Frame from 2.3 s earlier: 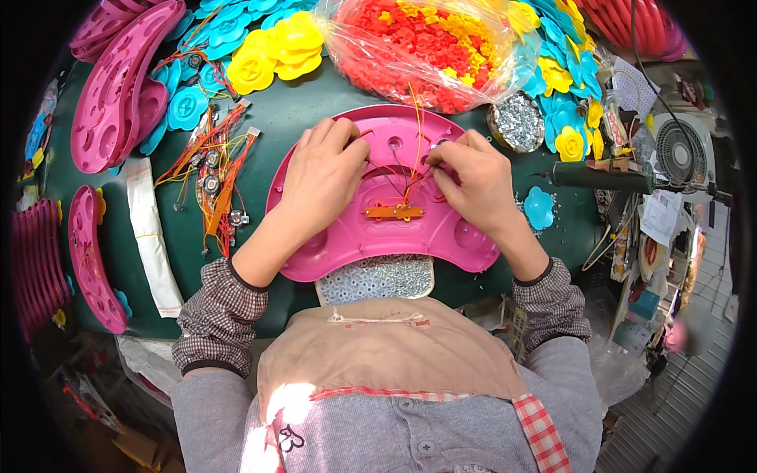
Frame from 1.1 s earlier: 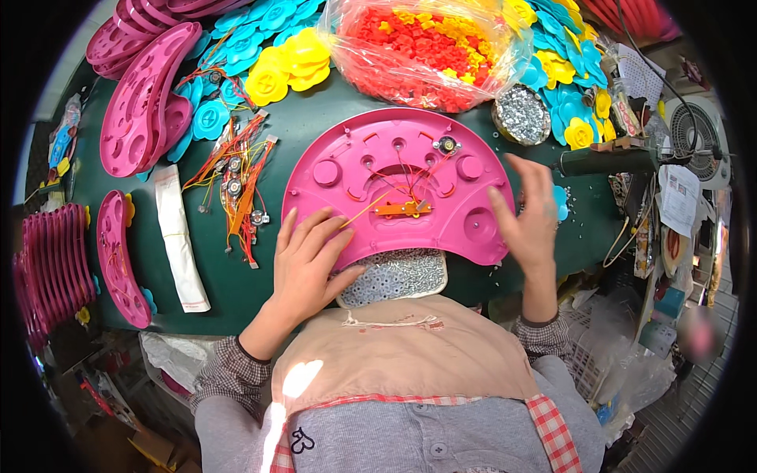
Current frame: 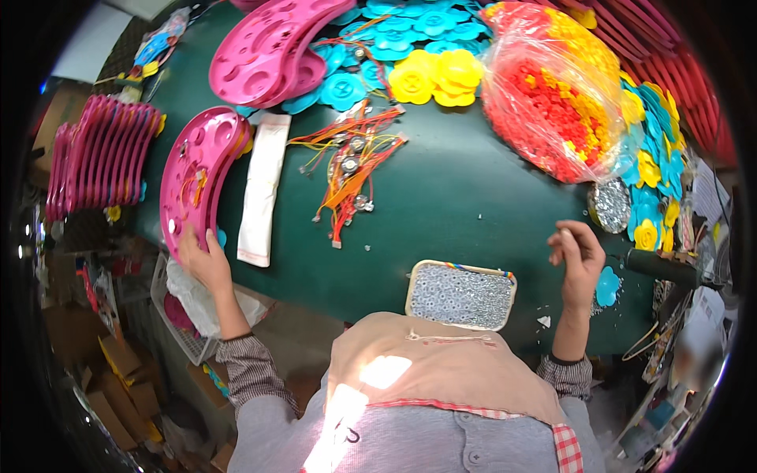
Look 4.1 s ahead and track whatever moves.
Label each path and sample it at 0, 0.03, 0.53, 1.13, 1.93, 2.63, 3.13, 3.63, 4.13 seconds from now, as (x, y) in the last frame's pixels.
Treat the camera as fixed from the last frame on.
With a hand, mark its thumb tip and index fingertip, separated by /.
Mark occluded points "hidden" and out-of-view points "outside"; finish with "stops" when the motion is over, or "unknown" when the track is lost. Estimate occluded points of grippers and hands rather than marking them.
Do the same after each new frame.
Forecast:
pink crescent toy shell: (270, 47) (270, 47) (270, 47) (270, 47) (415, 106) (476, 185) (491, 179) (481, 197) (487, 196)
blue plastic flower: (343, 90) (343, 90) (351, 82) (422, 221) (421, 226) (421, 226) (421, 226) hidden hidden
yellow plastic flower: (457, 70) (457, 70) (456, 67) (530, 242) (539, 246) hidden hidden hidden hidden
left hand: (201, 226)/(183, 220) (203, 226)/(180, 219) (350, 100)/(345, 70) (414, 258)/(432, 201) (289, 162)/(274, 200) (366, 197)/(338, 209) (400, 183)/(383, 124) (389, 213)/(375, 163) (561, 116)/(568, 107)
right hand: (565, 232)/(559, 224) (557, 227)/(553, 219) (460, 89)/(461, 81) (546, 231)/(546, 219) (594, 229)/(575, 194) (541, 242)/(558, 223) (551, 237)/(569, 214) (549, 246)/(565, 222) (583, 155)/(588, 146)

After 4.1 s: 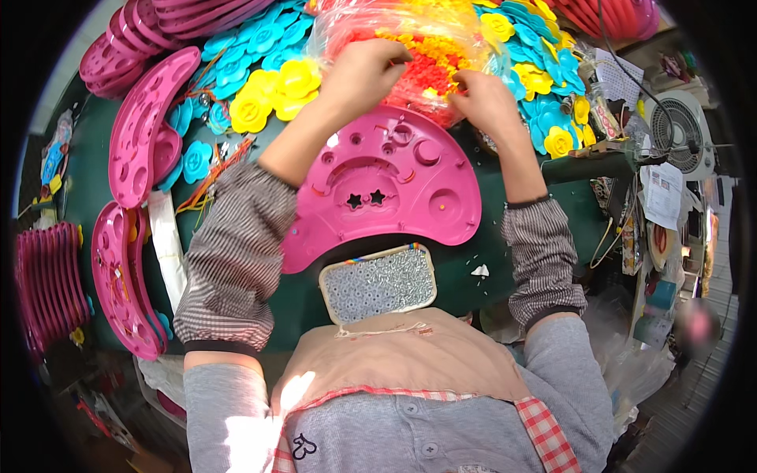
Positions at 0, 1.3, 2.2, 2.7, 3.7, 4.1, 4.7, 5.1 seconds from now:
small yellow star button: (455, 85) (366, 209) (374, 199) stops
dark green electric screwdriver: (588, 167) (588, 167) (588, 167) (588, 167) (588, 167) (587, 165) (594, 201) (571, 175)
left hand: (403, 69)/(408, 56) (344, 216)/(349, 204) (358, 286)/(355, 276) (355, 291)/(356, 283) (333, 235)/(336, 227) (343, 209)/(340, 201) (334, 203)/(331, 194) (342, 197)/(340, 180)
right hand: (451, 95)/(455, 83) (371, 219)/(371, 202) (379, 277)/(379, 268) (399, 232)/(396, 223) (397, 182)/(395, 159) (594, 166)/(608, 154) (558, 188)/(569, 164) (523, 158)/(551, 139)

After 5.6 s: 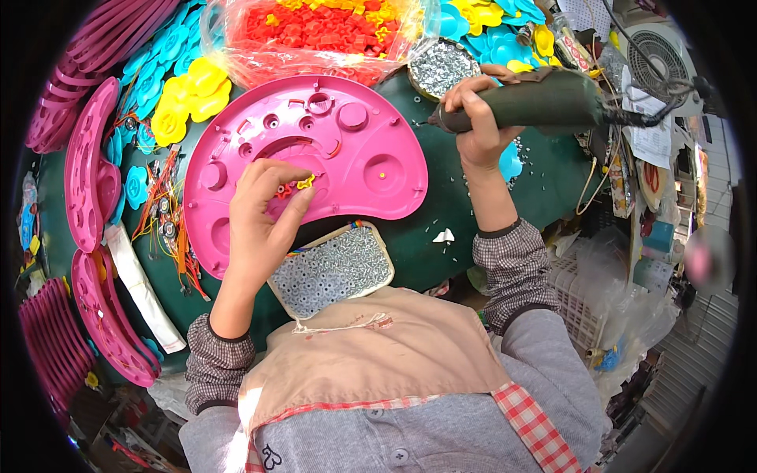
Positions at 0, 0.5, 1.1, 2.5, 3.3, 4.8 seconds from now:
pink crescent toy shell: (299, 162) (299, 162) (299, 162) (299, 162) (299, 162) (314, 152)
dark green electric screwdriver: (526, 104) (568, 148) (533, 209) (483, 178) (484, 155) (273, 194)
left hand: (307, 192)/(303, 179) (362, 171)/(361, 146) (370, 190)/(364, 181) (367, 210)/(366, 199) (368, 202)/(366, 185) (300, 232)/(224, 201)
right hand: (461, 93)/(484, 67) (524, 127)/(554, 77) (499, 215)/(541, 121) (400, 172)/(424, 128) (401, 164)/(421, 118) (239, 205)/(229, 135)

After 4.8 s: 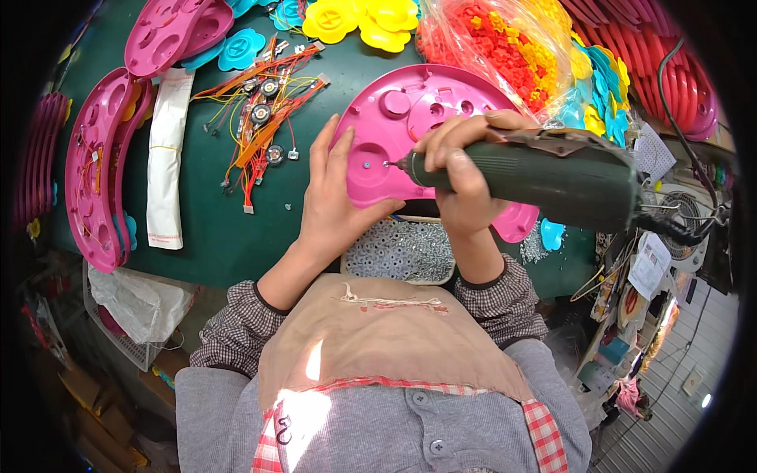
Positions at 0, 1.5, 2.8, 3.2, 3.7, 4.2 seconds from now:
dark green electric screwdriver: (526, 177) (473, 116) (490, 139) (480, 140) (536, 181) (529, 154)
left hand: (394, 201)/(350, 127) (394, 203)/(353, 131) (392, 201)/(356, 134) (396, 202)/(359, 134) (375, 179)/(373, 168) (385, 199)/(350, 134)
right hand: (441, 151)/(489, 101) (488, 157)/(432, 77) (539, 178)/(444, 88) (545, 193)/(437, 87) (606, 237)/(525, 96) (596, 209)/(489, 73)

